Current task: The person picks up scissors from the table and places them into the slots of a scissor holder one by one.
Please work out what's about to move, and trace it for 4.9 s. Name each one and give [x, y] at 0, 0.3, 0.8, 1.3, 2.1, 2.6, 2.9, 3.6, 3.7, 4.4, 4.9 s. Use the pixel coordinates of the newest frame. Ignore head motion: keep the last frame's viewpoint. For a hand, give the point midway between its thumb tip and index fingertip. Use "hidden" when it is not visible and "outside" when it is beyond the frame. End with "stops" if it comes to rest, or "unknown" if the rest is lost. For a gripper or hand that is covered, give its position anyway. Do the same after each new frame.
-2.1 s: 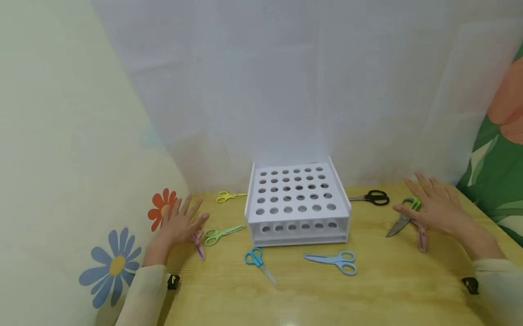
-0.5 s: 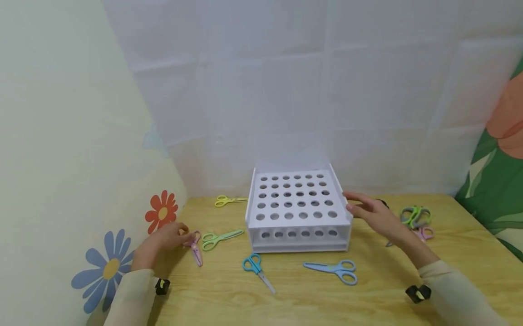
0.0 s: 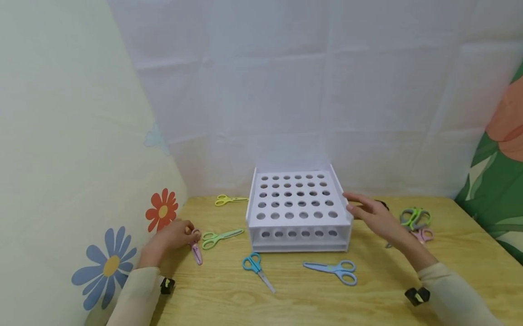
pink scissors: [195, 246] [195, 246] [196, 245] [197, 245] [192, 242] [200, 232] [204, 221] [219, 207] [222, 204] [238, 204] [246, 204]
left hand: [189, 235] [190, 234] [190, 233] [191, 232] [194, 225] [198, 215] [203, 207] [212, 193] [213, 192] [224, 193] [236, 196]

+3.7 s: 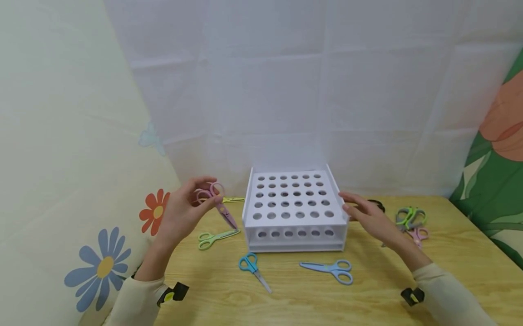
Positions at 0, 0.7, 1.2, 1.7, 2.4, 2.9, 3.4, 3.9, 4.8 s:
pink scissors: [218, 204] [234, 203] [242, 204] [248, 206] [256, 213] stops
left hand: [209, 191] [220, 193] [232, 195] [242, 199] [252, 205] [254, 208] [253, 207] [248, 201] [209, 229]

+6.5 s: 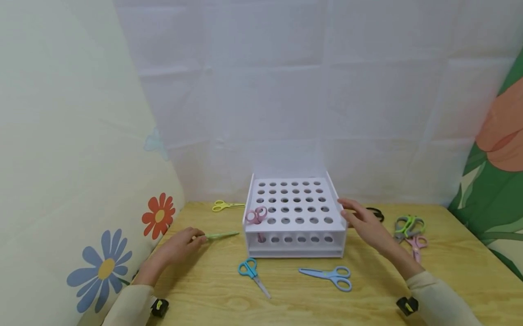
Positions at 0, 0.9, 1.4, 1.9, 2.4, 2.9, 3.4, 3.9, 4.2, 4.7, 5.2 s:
light green scissors: [216, 236] [215, 233] [213, 224] [211, 213] [212, 199] [229, 194] [261, 200] [268, 206] [271, 212] [272, 218] [272, 219]
left hand: [197, 239] [197, 231] [198, 219] [199, 203] [201, 188] [218, 180] [250, 186] [260, 195] [265, 202] [265, 208] [265, 211]

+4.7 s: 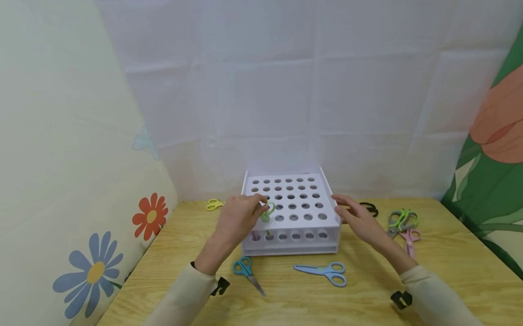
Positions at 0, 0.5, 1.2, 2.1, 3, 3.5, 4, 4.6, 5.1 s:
left hand: [259, 206] [259, 209] [256, 202] [218, 184] [210, 200] [204, 210] [204, 215] [200, 211] [198, 208]

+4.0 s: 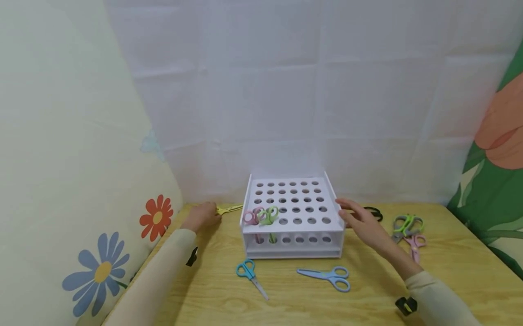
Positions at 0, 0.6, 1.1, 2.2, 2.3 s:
yellow scissors: [226, 210] [223, 210] [221, 211] [220, 192] [221, 190]
left hand: [208, 217] [205, 213] [202, 210] [210, 185] [211, 183]

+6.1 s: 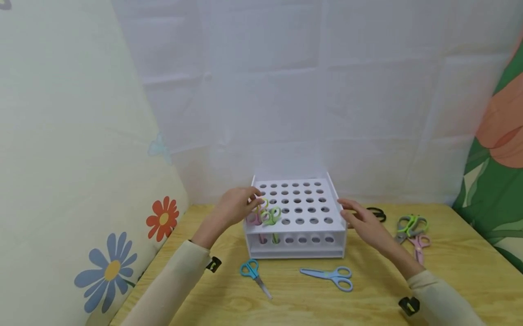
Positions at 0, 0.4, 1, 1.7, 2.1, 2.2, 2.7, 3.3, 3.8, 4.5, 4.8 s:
left hand: [253, 200] [241, 199] [228, 232] [236, 258] [236, 265] [237, 267] [236, 267] [234, 262] [238, 258] [241, 255] [243, 254]

